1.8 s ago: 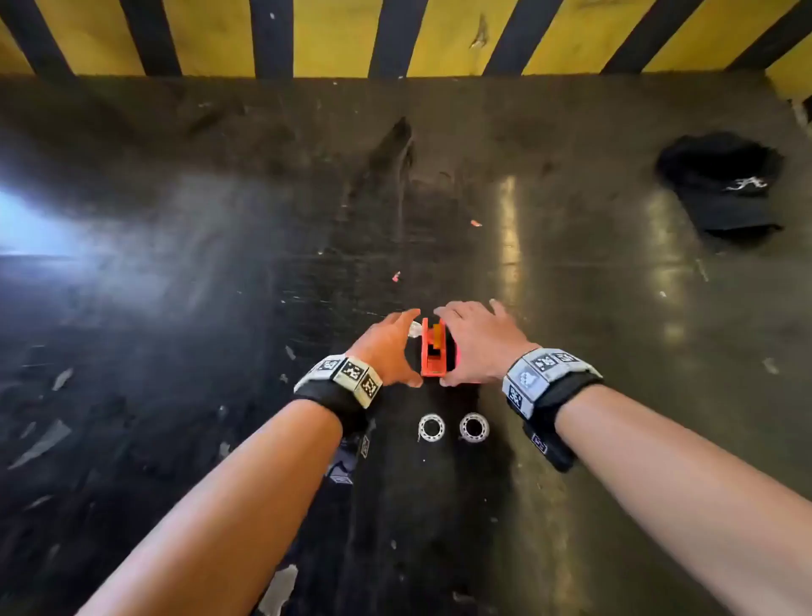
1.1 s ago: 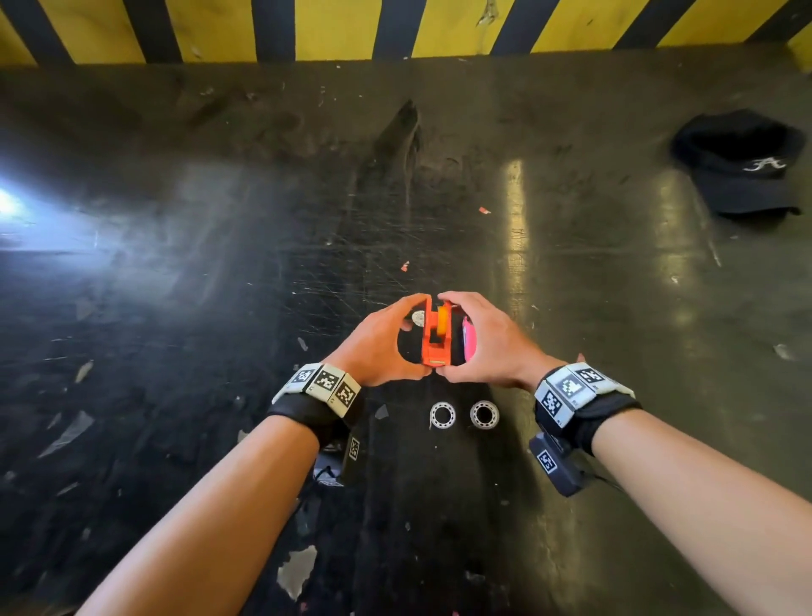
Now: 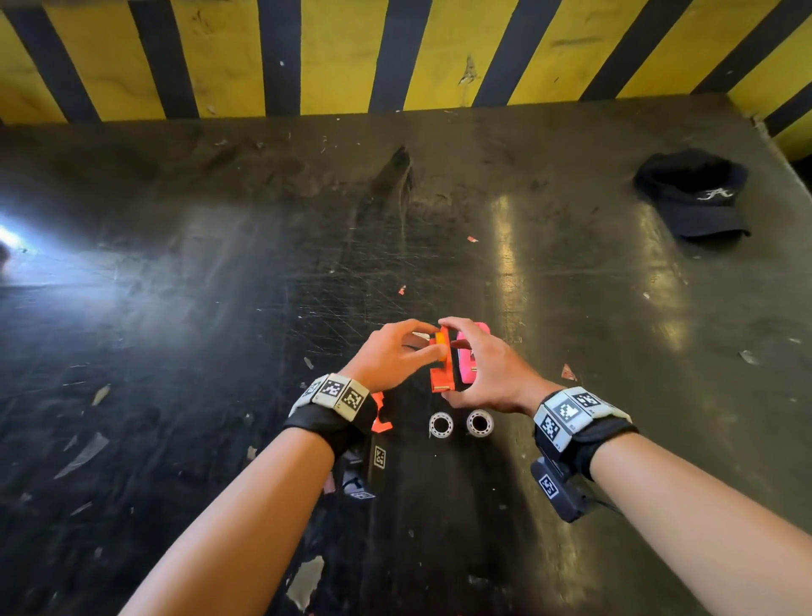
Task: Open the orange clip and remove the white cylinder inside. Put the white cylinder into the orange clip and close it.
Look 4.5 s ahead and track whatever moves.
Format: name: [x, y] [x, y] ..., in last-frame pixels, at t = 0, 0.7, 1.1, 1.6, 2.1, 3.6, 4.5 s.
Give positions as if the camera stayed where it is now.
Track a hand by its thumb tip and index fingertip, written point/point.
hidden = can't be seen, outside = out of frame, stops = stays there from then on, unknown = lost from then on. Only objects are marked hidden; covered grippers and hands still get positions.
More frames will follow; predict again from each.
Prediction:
orange tape dispenser body: [443, 361] [459, 370] [466, 376] [463, 379] [454, 377] stops
orange dispenser side cover: [379, 414] [379, 414] [379, 414] [379, 414] [379, 414] [379, 414] [418, 377]
yellowish tape roll: [441, 343] [406, 425] stops
white tape roll: [440, 424] [440, 424] [440, 424] [430, 372] [437, 359] [450, 359] [449, 355]
left hand: [444, 348]/[437, 332] [413, 436]/[409, 406] [448, 434]/[440, 401] [435, 389]/[434, 358] [446, 375]/[442, 337] [441, 378]/[448, 333] [417, 394]/[405, 343]
right hand: [444, 394]/[443, 322] [456, 404]/[457, 336] [464, 409]/[467, 339] [461, 412]/[459, 342] [449, 410]/[449, 338] [454, 406]/[453, 337] [451, 404]/[450, 343]

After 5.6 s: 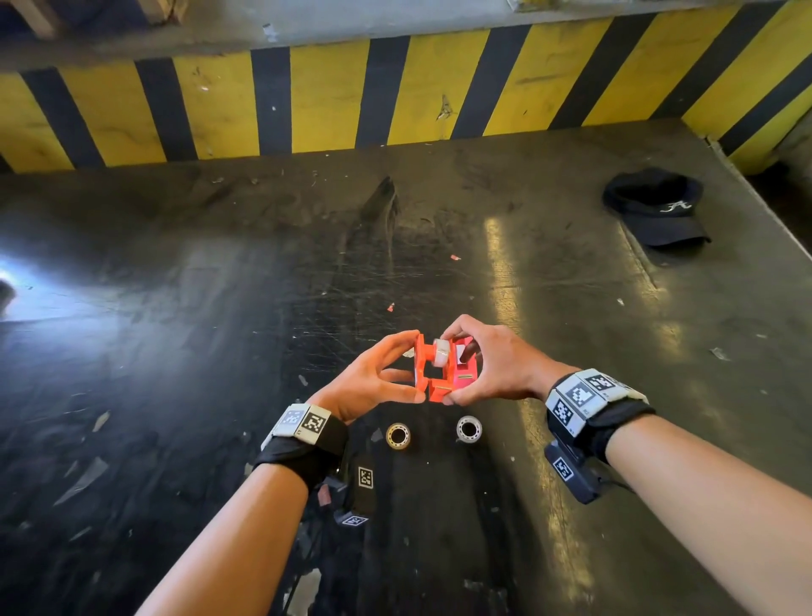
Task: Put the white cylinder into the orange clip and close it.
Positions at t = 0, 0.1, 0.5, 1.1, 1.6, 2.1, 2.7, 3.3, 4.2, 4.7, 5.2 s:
orange dispenser side cover: [420, 366] [420, 367] [428, 371] [432, 379] [435, 382] [435, 376] [433, 379] [437, 388] [437, 380] [440, 380] [433, 375]
left hand: [424, 399]/[423, 337] [425, 401]/[422, 337] [431, 403]/[428, 338] [431, 402]/[430, 351] [437, 398]/[435, 352] [441, 396]/[433, 340] [445, 359]/[441, 346] [447, 382]/[449, 376] [448, 384]/[438, 379] [453, 403]/[446, 354] [443, 408]/[439, 326]
right hand: [448, 402]/[445, 343] [447, 402]/[445, 344] [446, 400]/[440, 345] [449, 399]/[442, 353] [450, 400]/[444, 354] [450, 399]/[445, 346] [446, 405]/[443, 344] [457, 410]/[449, 338] [455, 412]/[450, 338] [455, 420]/[449, 342] [461, 420]/[443, 335]

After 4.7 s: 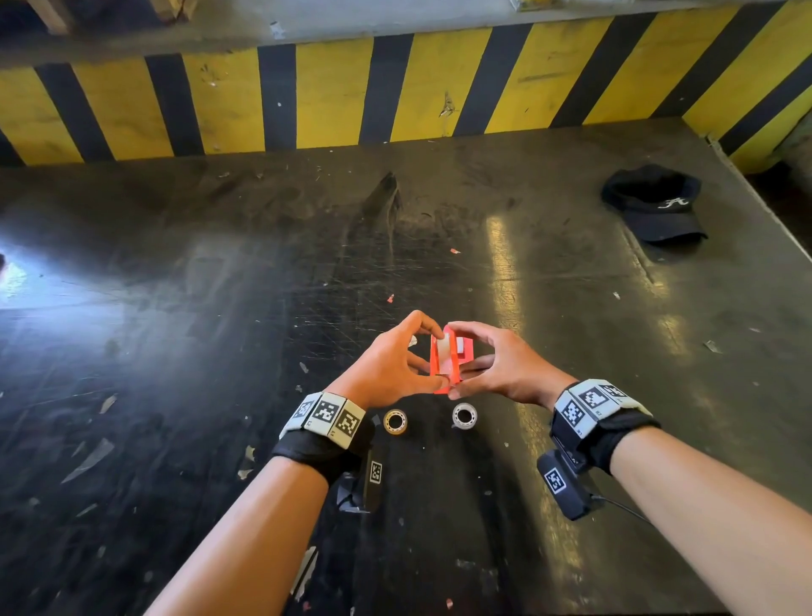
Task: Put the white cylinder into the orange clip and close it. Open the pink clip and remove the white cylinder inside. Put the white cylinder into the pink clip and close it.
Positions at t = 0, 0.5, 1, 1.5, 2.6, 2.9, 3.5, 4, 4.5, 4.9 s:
orange tape dispenser body: [449, 362] [444, 356] [425, 333] stops
orange dispenser side cover: [434, 361] [428, 356] [415, 341] stops
white tape roll: [443, 347] [437, 348] [421, 340] stops
white tape roll: [464, 415] [464, 415] [464, 415] [464, 415] [464, 415] [464, 415] [464, 415] [464, 415] [464, 415] [462, 394]
white tape roll: [461, 344] [461, 344] [461, 344] [461, 344] [429, 337] [424, 343] [426, 342] [421, 380] [422, 392] [424, 402]
small clear plastic spindle: hidden hidden hidden hidden [421, 337] [418, 343] [433, 343] [452, 359] [469, 375] [487, 373]
left hand: [447, 385]/[441, 338] [438, 391]/[435, 312] [423, 383]/[423, 314] [428, 383]/[418, 315] [429, 351]/[428, 327] [426, 359]/[424, 331] [427, 359]/[427, 329] [423, 392]/[423, 371] [456, 422]/[453, 388] [466, 404]/[465, 387]
right hand: [449, 402]/[445, 328] [455, 403]/[439, 322] [466, 387]/[463, 320] [459, 382]/[460, 322] [468, 383]/[465, 317] [459, 385]/[461, 318] [435, 347]/[438, 341] [456, 361]/[463, 361] [474, 381]/[481, 380] [488, 374]/[495, 381]

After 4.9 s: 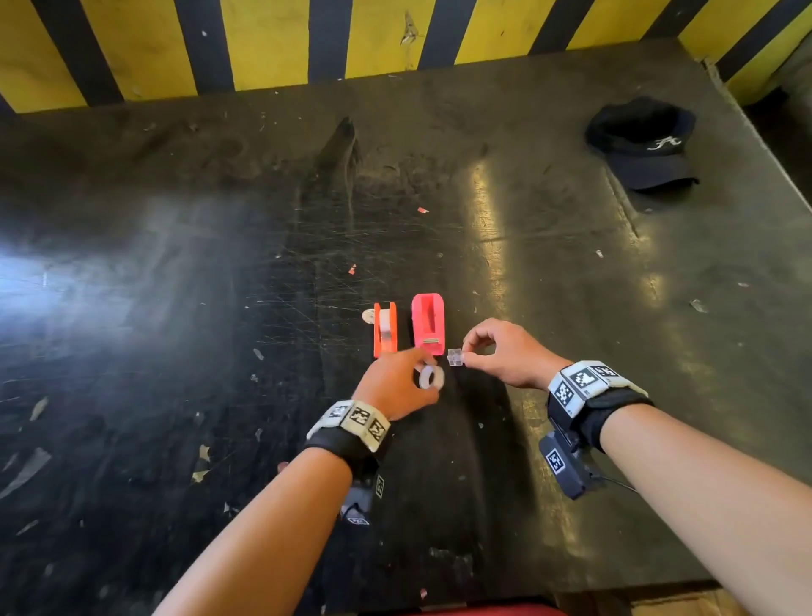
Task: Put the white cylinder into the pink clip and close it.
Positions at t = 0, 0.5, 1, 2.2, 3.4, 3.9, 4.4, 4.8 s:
white tape roll: [431, 377] [406, 343] [397, 346] [401, 340] [406, 322] [401, 321] [404, 324] [407, 327]
pink tape dispenser: [429, 323] [429, 323] [429, 323] [428, 325] [405, 332] stops
small clear plastic spindle: [455, 357] [421, 341] [406, 341] [396, 339] hidden hidden hidden hidden
left hand: [436, 389]/[434, 369] [403, 347]/[406, 324] [393, 348]/[398, 327] [397, 341]/[398, 324] [400, 306]/[391, 290] [401, 335]/[398, 317] [400, 346]/[401, 343] [404, 367]/[404, 357]
right hand: [456, 360]/[466, 363] [426, 346]/[429, 345] [414, 342]/[414, 342] [430, 370]/[433, 292] [405, 373]/[405, 303] [404, 375]/[402, 303] [405, 378]/[404, 311] [400, 378]/[407, 315]

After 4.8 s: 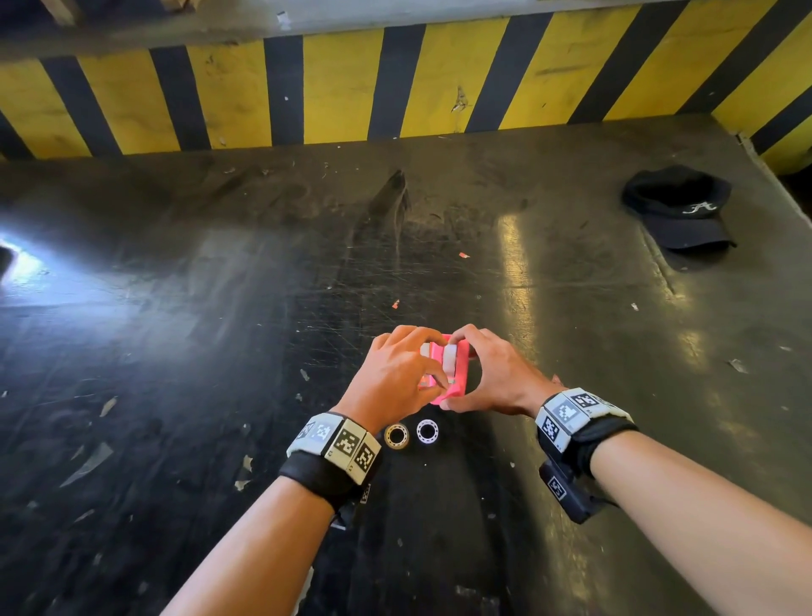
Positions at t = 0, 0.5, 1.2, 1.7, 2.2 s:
yellowish tape roll: [397, 436] [397, 436] [396, 434] [391, 433] [357, 364]
white tape roll: [449, 359] [468, 358] stops
white tape roll: [428, 431] [428, 431] [428, 431] [426, 431] [389, 362]
pink tape dispenser: [449, 368] [467, 367] [462, 359] stops
left hand: [445, 395]/[446, 386] [400, 371]/[429, 383] [398, 452]/[406, 407] [395, 446]/[398, 419] [364, 373]/[361, 351]
right hand: [441, 406]/[450, 349] [465, 407]/[469, 327] [459, 405]/[470, 329] [424, 452]/[420, 421] [385, 366]/[387, 350]

